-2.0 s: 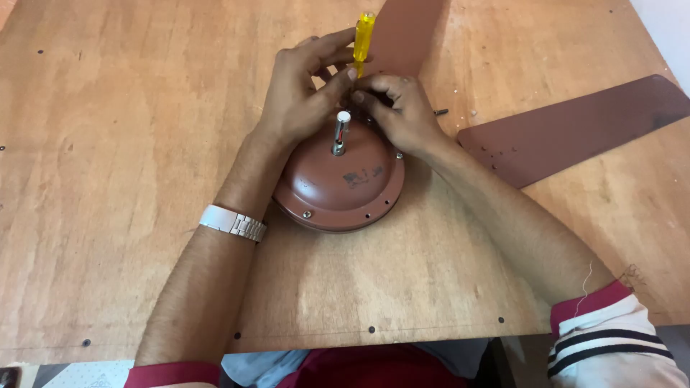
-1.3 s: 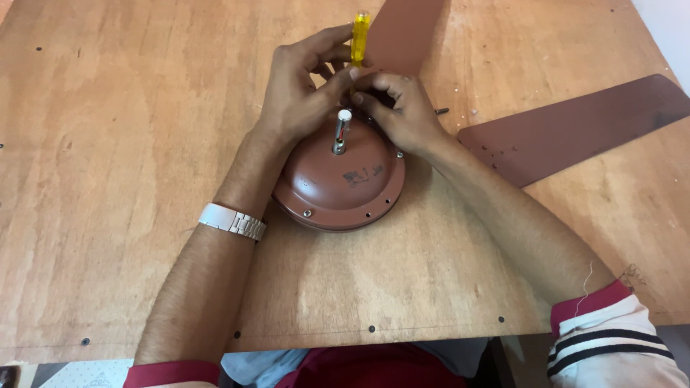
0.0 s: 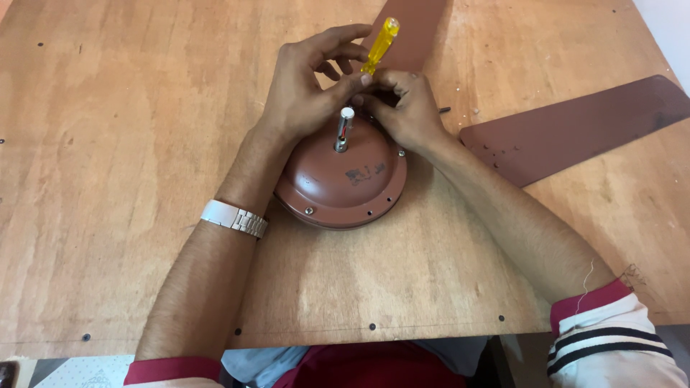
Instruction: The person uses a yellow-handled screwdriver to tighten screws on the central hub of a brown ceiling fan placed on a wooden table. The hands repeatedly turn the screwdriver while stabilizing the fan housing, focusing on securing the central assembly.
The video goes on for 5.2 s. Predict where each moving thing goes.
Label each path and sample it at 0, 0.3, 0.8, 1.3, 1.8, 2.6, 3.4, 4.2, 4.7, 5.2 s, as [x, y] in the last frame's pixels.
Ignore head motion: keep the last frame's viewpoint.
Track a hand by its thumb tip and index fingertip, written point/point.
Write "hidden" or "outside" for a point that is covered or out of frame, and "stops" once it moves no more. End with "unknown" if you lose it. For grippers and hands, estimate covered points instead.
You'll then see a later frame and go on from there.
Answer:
yellow-handled screwdriver: [375, 58] [367, 52] [361, 57] [357, 60] [367, 74] [357, 48] [364, 53] [357, 57] [356, 53] [350, 61]
left hand: [368, 78]/[368, 28] [360, 71]/[367, 38] [363, 75]/[363, 20] [372, 78]/[370, 34] [376, 91]/[372, 70] [357, 63]/[365, 26] [363, 69]/[373, 42] [370, 78]/[358, 59] [360, 66]/[366, 53] [366, 75]/[361, 24]
right hand: [357, 97]/[354, 89] [356, 98]/[353, 86] [353, 101]/[354, 91] [354, 99]/[354, 91] [358, 97]/[357, 91] [338, 129]/[369, 14] outside/[148, 335] [357, 109]/[359, 93] [357, 102]/[348, 92] [352, 105]/[348, 97]

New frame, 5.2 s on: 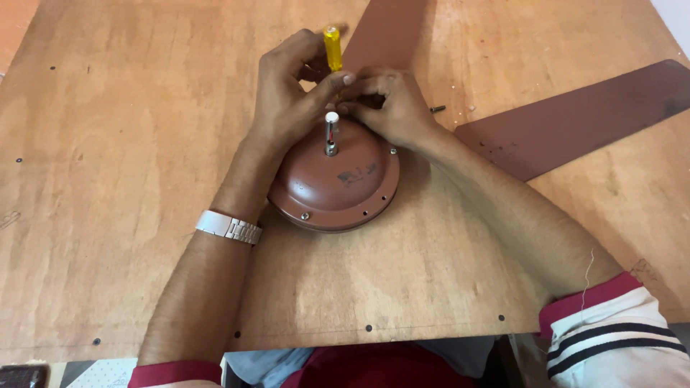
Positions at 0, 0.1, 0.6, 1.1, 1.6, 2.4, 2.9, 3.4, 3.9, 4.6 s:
yellow-handled screwdriver: [335, 64] [337, 62] [341, 55] [338, 65] [346, 73] [346, 61] [346, 58] [335, 61] [339, 61] [341, 63]
left hand: [352, 77]/[343, 26] [348, 75]/[331, 8] [337, 71]/[337, 17] [348, 85]/[339, 55] [350, 93]/[338, 70] [342, 79]/[343, 47] [345, 76]/[349, 42] [348, 80]/[344, 57] [349, 80]/[340, 62] [350, 82]/[339, 64]

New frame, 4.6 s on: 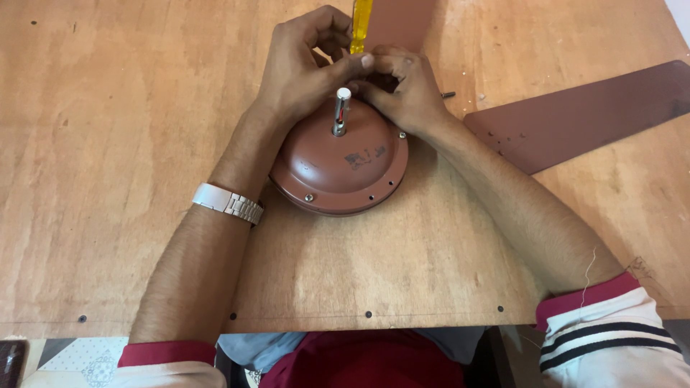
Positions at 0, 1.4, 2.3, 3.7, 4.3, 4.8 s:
yellow-handled screwdriver: [358, 38] [359, 34] [342, 37] [361, 35] [366, 36] [358, 35]
left hand: [366, 60]/[356, 40] [360, 51]/[367, 9] [359, 52]/[359, 21] [354, 43]/outside [363, 52]/[368, 21] [358, 43]/[353, 25]
right hand: [354, 86]/[350, 72] [353, 88]/[349, 77] [354, 82]/[348, 75] [355, 76]/[353, 73] [355, 71]/[355, 70] [350, 74]/[346, 76]

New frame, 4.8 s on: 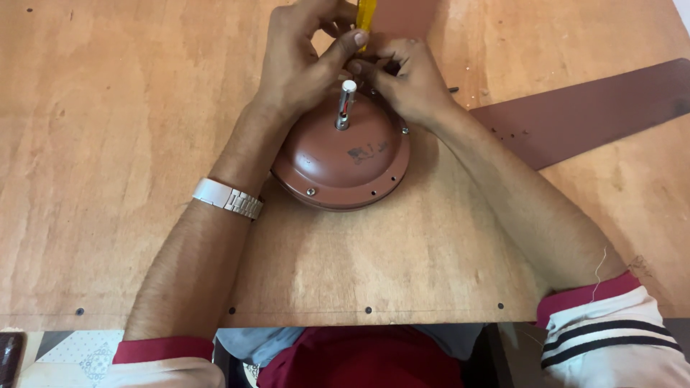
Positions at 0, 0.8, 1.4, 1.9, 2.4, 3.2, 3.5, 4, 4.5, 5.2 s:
yellow-handled screwdriver: [363, 26] [362, 24] [358, 23] [370, 27] [363, 29] [359, 35] [359, 35] [368, 36] [365, 36] [361, 40]
left hand: [363, 35]/[358, 16] [374, 34]/[359, 26] [369, 33]/[359, 19] [363, 46]/[367, 20] [363, 41]/[361, 18] [366, 51]/[371, 27] [366, 50]/[357, 23] [361, 47]/[367, 17] [362, 52]/[360, 24] [364, 54]/[350, 27]
right hand: [353, 66]/[349, 68] [351, 70]/[352, 65] [351, 76]/[355, 63] [354, 74]/[360, 76] [361, 74]/[358, 67] [357, 76]/[358, 68] [359, 73]/[359, 72] [356, 73]/[353, 72] [356, 74]/[358, 75] [358, 77]/[364, 77]

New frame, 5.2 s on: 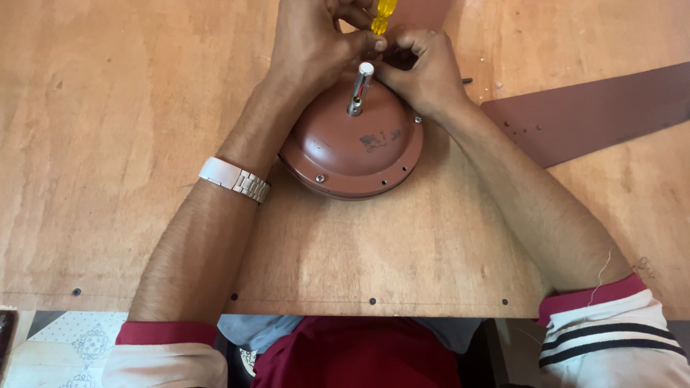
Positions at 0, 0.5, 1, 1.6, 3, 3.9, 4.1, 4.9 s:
yellow-handled screwdriver: [379, 24] [333, 14] [298, 6] [300, 34] [369, 17] [380, 20] stops
right hand: [371, 63]/[377, 64] [368, 69]/[378, 56] [362, 63]/[366, 57] [361, 64]/[366, 59] [379, 54]/[372, 44] [387, 51]/[375, 44] [381, 51]/[375, 43] [378, 45]/[390, 19]

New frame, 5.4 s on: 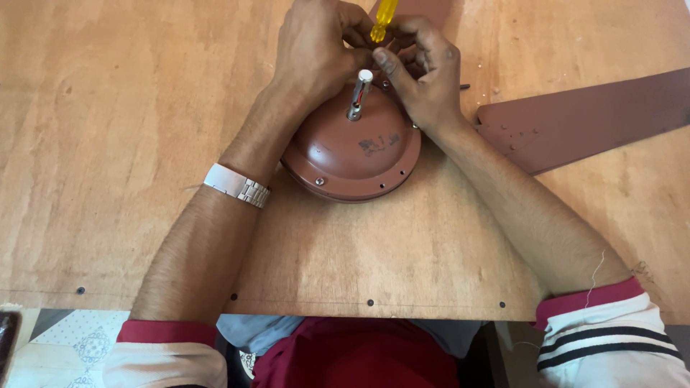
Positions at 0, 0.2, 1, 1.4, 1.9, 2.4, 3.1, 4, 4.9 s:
left hand: [376, 57]/[371, 35] [379, 61]/[371, 38] [374, 23]/[388, 5] [381, 28]/[376, 10] [398, 44]/[372, 20] [382, 31]/[374, 14] [378, 21]/[382, 24] [379, 29]/[358, 25] [377, 20]/[375, 35]
right hand: [377, 50]/[385, 27] [376, 52]/[387, 30] [380, 43]/[373, 37] [372, 59]/[374, 49] [379, 59]/[377, 57] [374, 54]/[372, 49] [382, 49]/[370, 54] stops

